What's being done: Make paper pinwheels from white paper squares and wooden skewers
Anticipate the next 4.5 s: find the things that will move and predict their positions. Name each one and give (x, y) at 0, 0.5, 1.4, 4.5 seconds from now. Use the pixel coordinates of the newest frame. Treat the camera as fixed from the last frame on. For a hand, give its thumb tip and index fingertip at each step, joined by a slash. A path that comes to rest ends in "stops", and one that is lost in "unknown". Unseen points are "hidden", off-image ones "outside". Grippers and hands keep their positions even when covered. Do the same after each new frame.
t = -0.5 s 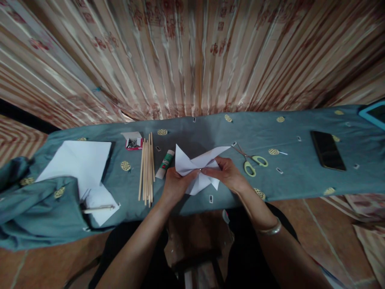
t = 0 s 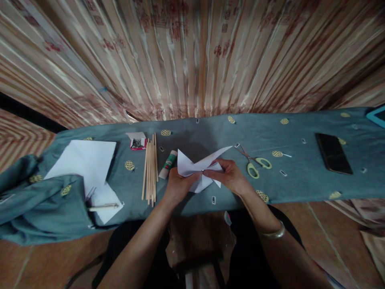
white paper pinwheel: (201, 170) (200, 171) (203, 169) (234, 191)
left hand: (202, 172)/(198, 169) (201, 173)/(197, 170) (158, 161)/(157, 161) (197, 197)/(196, 202)
right hand: (203, 174)/(203, 170) (201, 174)/(202, 172) (206, 170)/(208, 171) (239, 188)/(232, 185)

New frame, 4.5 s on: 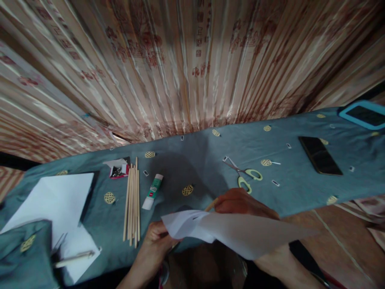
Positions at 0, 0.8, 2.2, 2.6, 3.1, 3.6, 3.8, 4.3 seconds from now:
white paper pinwheel: (220, 227) (211, 214) (192, 217) stops
wooden skewer: (208, 208) hidden (191, 287) (190, 288) outside (204, 286) (205, 285) (210, 284)
left hand: (185, 232)/(185, 237) (186, 234)/(185, 235) (194, 281)/(191, 268) (193, 279)/(192, 268) (195, 283)/(197, 269) (203, 282)/(216, 286) (205, 280)/(217, 284) (210, 277)/(221, 281)
right hand: (225, 222)/(217, 220) (221, 213)/(214, 214) (195, 218)/(198, 216) (193, 219)/(200, 217) (193, 218)/(198, 213) (194, 219)/(201, 213) (194, 219)/(204, 213) (194, 220)/(204, 215)

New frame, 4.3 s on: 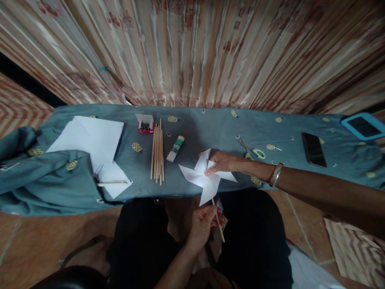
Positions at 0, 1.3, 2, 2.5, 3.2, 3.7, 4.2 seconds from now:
white paper pinwheel: (205, 175) (204, 175) (204, 175) (206, 171) (212, 124) (210, 116) (211, 115)
wooden skewer: (216, 212) (202, 211) (228, 201) (225, 207) (217, 157) (211, 147) (214, 146)
left hand: (220, 205)/(223, 214) (206, 207)/(207, 208) (232, 199)/(234, 203) (231, 206)/(231, 208) (226, 155)/(222, 161) (218, 148)/(217, 151) (220, 146)/(220, 151)
right hand: (205, 175)/(213, 174) (205, 175)/(211, 174) (205, 175)/(212, 173) (205, 171)/(213, 173) (240, 125)/(223, 132) (219, 139)/(213, 143) (213, 143)/(208, 147)

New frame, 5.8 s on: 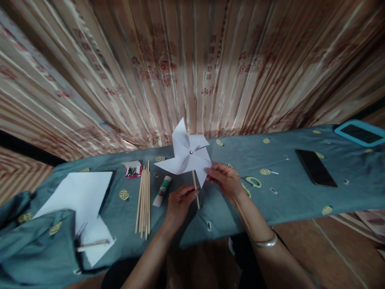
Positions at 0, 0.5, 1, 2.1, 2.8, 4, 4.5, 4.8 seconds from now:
white paper pinwheel: (191, 152) (192, 153) (195, 158) (188, 154) (191, 159) (179, 152) (183, 153) (190, 158)
wooden skewer: (196, 184) (196, 185) (197, 191) (194, 188) (193, 194) (187, 185) (188, 186) (191, 192)
left hand: (199, 192)/(199, 189) (198, 192)/(200, 187) (200, 198)/(200, 194) (196, 192)/(198, 188) (197, 201)/(197, 196) (191, 191)/(191, 187) (192, 193)/(193, 188) (194, 200)/(195, 196)
right hand: (206, 170)/(207, 171) (200, 178)/(202, 183) (218, 160)/(218, 158) (194, 181)/(196, 190) (219, 139)/(217, 143) (194, 171)/(196, 176) (197, 176)/(200, 184) (220, 152)/(220, 152)

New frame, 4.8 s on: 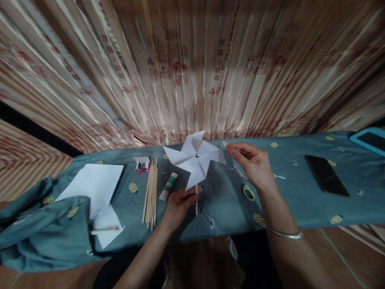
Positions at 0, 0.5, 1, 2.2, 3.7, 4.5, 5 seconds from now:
white paper pinwheel: (197, 156) (196, 154) (189, 153) (196, 156) (194, 153) (186, 150) (188, 152)
wooden skewer: (197, 189) (195, 187) (192, 185) (196, 190) (192, 185) (190, 182) (191, 185)
left hand: (199, 196)/(200, 193) (197, 194)/(198, 191) (195, 192)/(196, 189) (199, 197)/(199, 194) (195, 194)/(195, 190) (194, 189)/(193, 186) (195, 190)/(195, 187)
right hand: (227, 151)/(227, 151) (216, 159)/(218, 161) (207, 164)/(210, 168) (219, 152)/(218, 154) (217, 155)/(216, 159) (198, 168)/(202, 174) (191, 175)/(193, 179)

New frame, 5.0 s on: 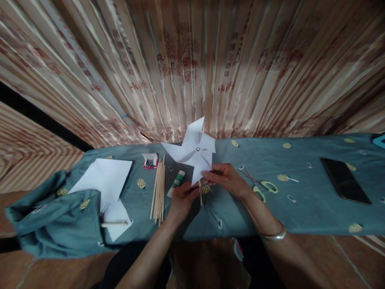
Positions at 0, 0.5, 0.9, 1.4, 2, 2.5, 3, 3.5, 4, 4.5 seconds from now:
white paper pinwheel: (197, 149) (202, 151) (209, 154) (206, 153) stops
wooden skewer: (200, 184) (203, 186) (207, 189) (205, 187) stops
left hand: (204, 188)/(204, 185) (206, 193)/(206, 189) (211, 196)/(210, 193) (209, 195)/(208, 192) stops
right hand: (201, 174)/(202, 178) (233, 150)/(234, 154) (232, 150)/(230, 152) (225, 155)/(224, 157) (221, 159)/(221, 162) (211, 165)/(212, 170) (207, 168)/(210, 177) (205, 171)/(207, 181) (221, 156)/(222, 167) (218, 159)/(217, 162)

